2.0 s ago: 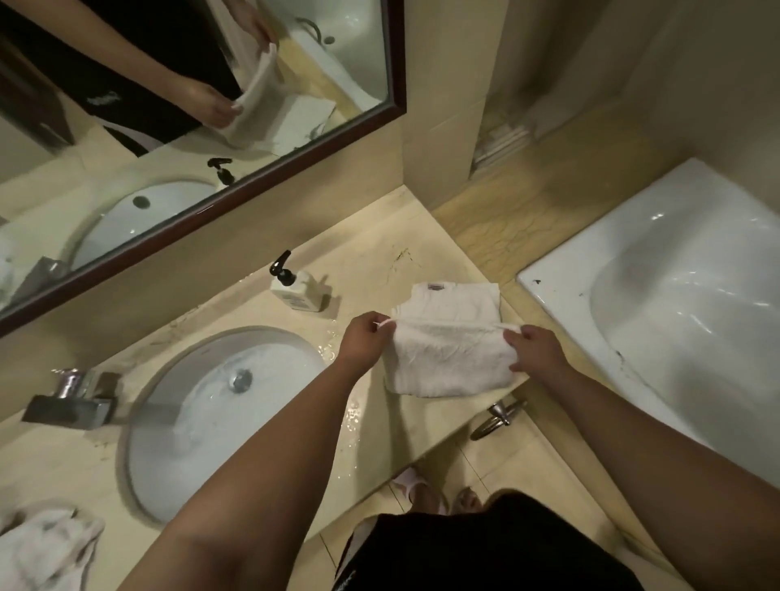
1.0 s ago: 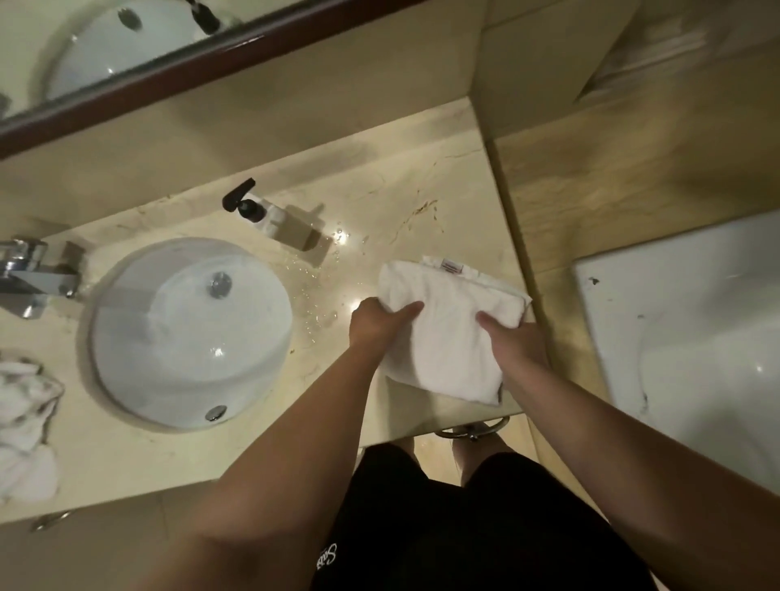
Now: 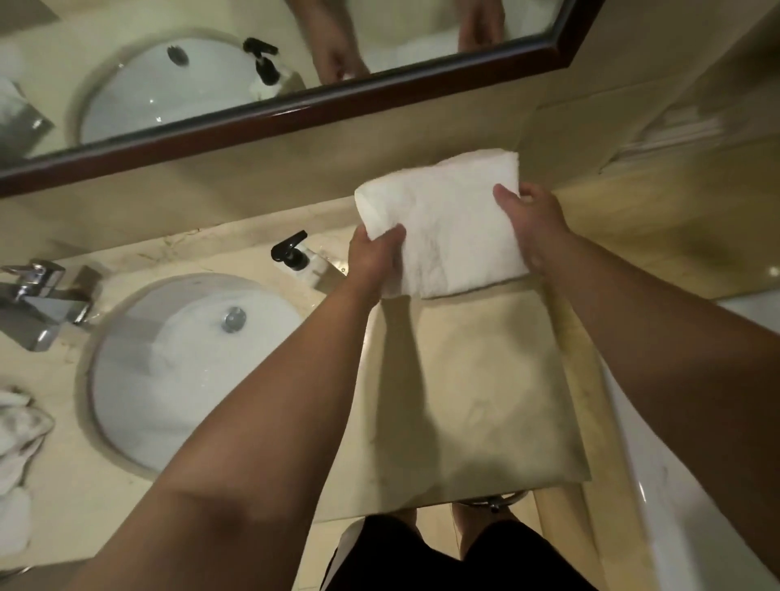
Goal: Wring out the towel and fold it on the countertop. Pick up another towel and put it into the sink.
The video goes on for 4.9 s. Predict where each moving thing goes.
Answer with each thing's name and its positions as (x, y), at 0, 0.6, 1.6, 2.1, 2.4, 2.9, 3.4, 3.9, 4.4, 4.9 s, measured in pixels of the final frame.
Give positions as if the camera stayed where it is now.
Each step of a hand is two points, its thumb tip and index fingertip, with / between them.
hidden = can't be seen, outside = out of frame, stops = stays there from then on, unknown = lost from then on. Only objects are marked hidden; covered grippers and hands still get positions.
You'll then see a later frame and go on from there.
white towel with a label: (446, 224) (437, 224) (432, 233) stops
small white towel: hidden hidden outside outside outside outside outside outside outside (54, 387)
left hand: (400, 232)/(389, 226) (412, 261)/(411, 240) (169, 482)/(143, 441) outside outside outside outside outside outside outside
right hand: (493, 186)/(504, 189) (450, 274)/(455, 236) (218, 462)/(200, 409) outside outside outside outside outside outside outside

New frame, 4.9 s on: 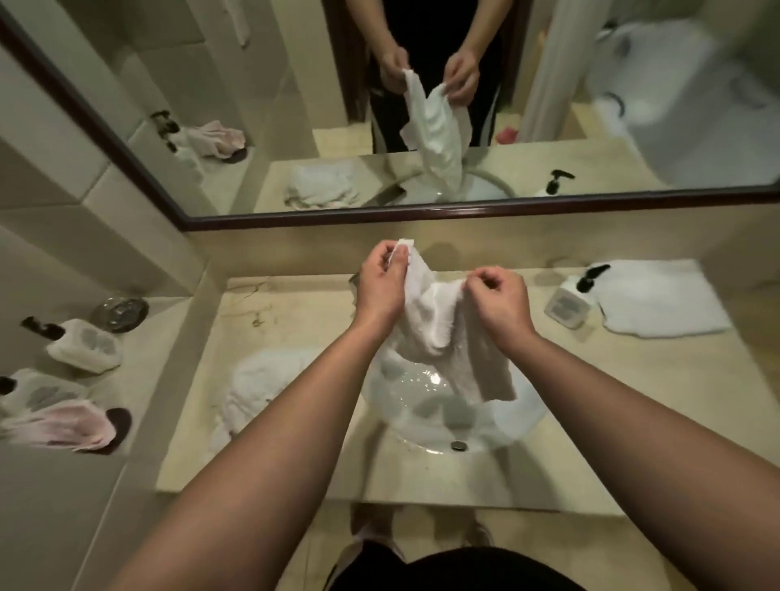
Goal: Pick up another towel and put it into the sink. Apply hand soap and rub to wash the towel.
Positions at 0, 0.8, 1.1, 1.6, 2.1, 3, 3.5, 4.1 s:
small white towel: (445, 327) (468, 349) (458, 377) (459, 392) (426, 376) stops
white soap bottle with black pump: (572, 301) (572, 301) (572, 301) (572, 301) (572, 301) (518, 359) (453, 385) (449, 412)
left hand: (402, 246)/(409, 258) (425, 304)/(422, 309) (412, 323)/(410, 326) (437, 350)/(428, 344) (529, 321)/(531, 316) (525, 373)/(510, 342) (462, 399)/(442, 386) (450, 420)/(431, 409)
right hand: (469, 281)/(461, 288) (506, 297)/(503, 303) (463, 329)/(456, 332) (502, 348)/(502, 354) (575, 311)/(606, 294) (538, 346)/(535, 331) (429, 370)/(469, 320) (420, 393)/(444, 359)

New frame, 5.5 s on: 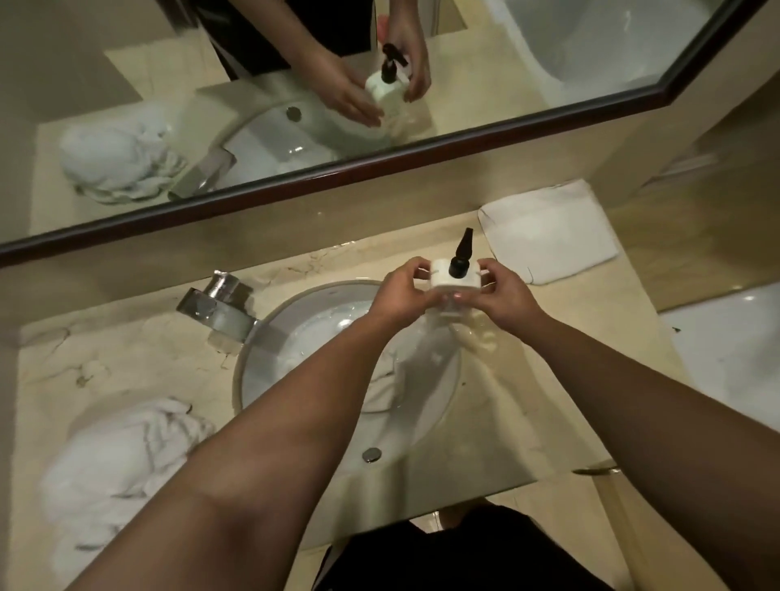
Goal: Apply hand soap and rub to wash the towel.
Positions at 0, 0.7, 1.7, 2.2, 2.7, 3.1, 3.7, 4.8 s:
small white towel: (378, 380) (378, 380) (293, 373) (276, 383) (279, 391) (261, 391) (204, 436) (346, 442)
white soap bottle with black pump: (456, 283) (458, 272) (461, 264) stops
left hand: (447, 299)/(435, 273) (452, 285)/(438, 255) (296, 386)/(286, 386) (301, 373)/(305, 382) (285, 368)/(290, 370) (287, 352)/(293, 359) (279, 304)/(280, 315) (328, 310)/(334, 318)
right hand: (452, 297)/(465, 274) (462, 277)/(476, 250) (320, 348)/(324, 350) (316, 363)/(323, 373) (343, 384)/(352, 383) (342, 365)/(347, 372) (318, 354)/(320, 318) (337, 296)/(322, 297)

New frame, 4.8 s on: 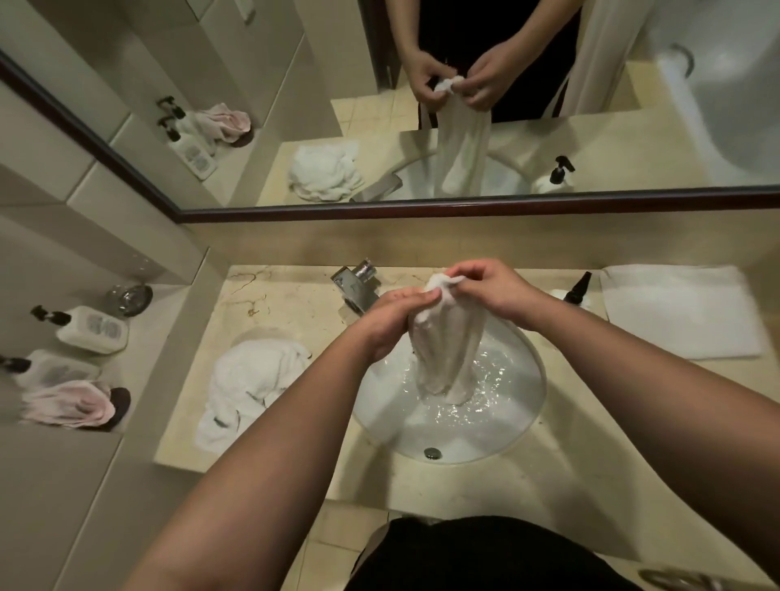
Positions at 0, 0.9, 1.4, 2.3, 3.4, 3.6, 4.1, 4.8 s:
small white towel: (446, 339) (448, 336) (424, 330) (400, 353) (399, 324) (428, 345) (389, 338) (398, 349)
left hand: (443, 295)/(444, 306) (395, 288)/(389, 300) (368, 298)/(365, 302) (378, 306)/(380, 324) (403, 292)/(412, 314) (421, 312)/(433, 327) (392, 312)/(394, 325) (393, 312)/(395, 323)
right hand: (452, 289)/(441, 284) (503, 306)/(499, 315) (483, 261)/(479, 280) (458, 280)/(459, 308) (401, 299)/(392, 322) (441, 286)/(429, 317) (390, 311)/(382, 339) (400, 311)/(388, 335)

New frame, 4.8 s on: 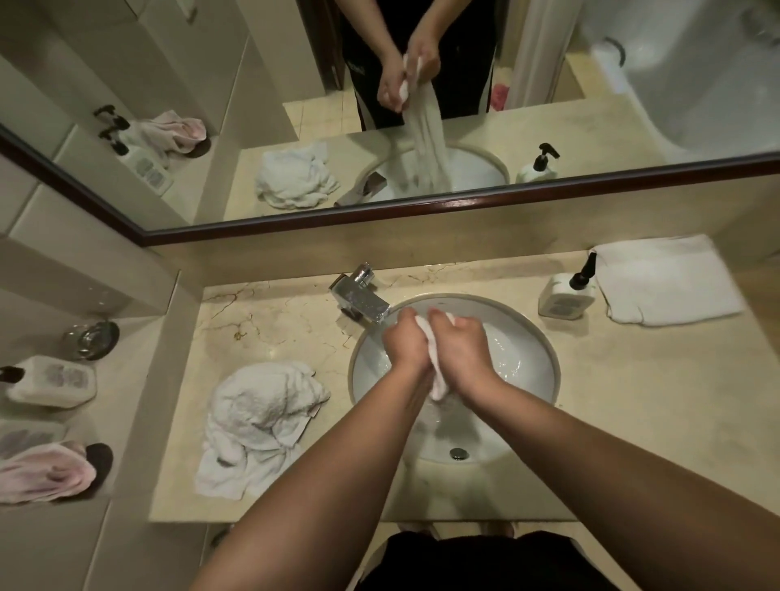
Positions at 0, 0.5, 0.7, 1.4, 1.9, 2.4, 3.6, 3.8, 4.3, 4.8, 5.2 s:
small white towel: (433, 353) (445, 348) (433, 347) (459, 348) (453, 373) (442, 360) (439, 334) (446, 337) (452, 364) (437, 354) (431, 350)
left hand: (417, 315)/(424, 327) (431, 305)/(444, 320) (420, 307)/(429, 319) (409, 291)/(427, 311) (415, 353)/(417, 353) (425, 360)/(404, 369) (410, 295)/(431, 314) (433, 316)/(457, 327) (435, 328)/(454, 338) (424, 314)/(442, 331) (417, 326)/(431, 337)
right hand: (431, 313)/(424, 341) (438, 294)/(442, 331) (427, 298)/(432, 333) (467, 284)/(476, 307) (480, 357)/(486, 360) (463, 363)/(481, 355) (444, 301)/(437, 334) (441, 280)/(444, 321) (443, 310)/(443, 335) (427, 312)/(425, 342) (420, 323)/(422, 352)

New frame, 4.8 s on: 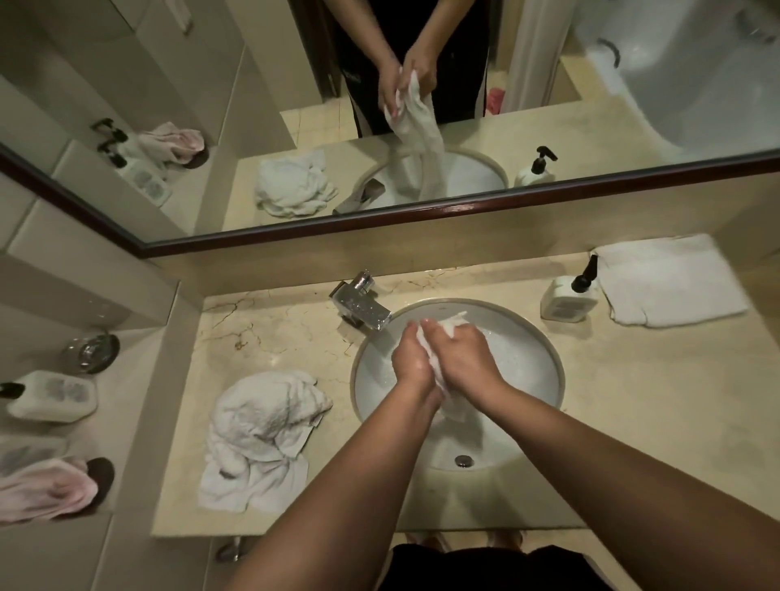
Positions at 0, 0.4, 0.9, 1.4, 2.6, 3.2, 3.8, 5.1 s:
small white towel: (438, 362) (431, 358) (454, 358) (445, 353) (438, 366) (455, 365) stops
left hand: (424, 322)/(442, 338) (417, 333)/(431, 345) (437, 329)/(452, 340) (428, 317)/(447, 327) (434, 328)/(447, 341) (440, 332)/(455, 341) (429, 326)/(423, 348) (431, 366)/(445, 373)
right hand: (426, 320)/(425, 350) (420, 331)/(423, 360) (452, 302)/(446, 327) (443, 302)/(436, 326) (442, 326)/(435, 348) (454, 313)/(447, 338) (473, 333)/(480, 351) (496, 352)/(490, 362)

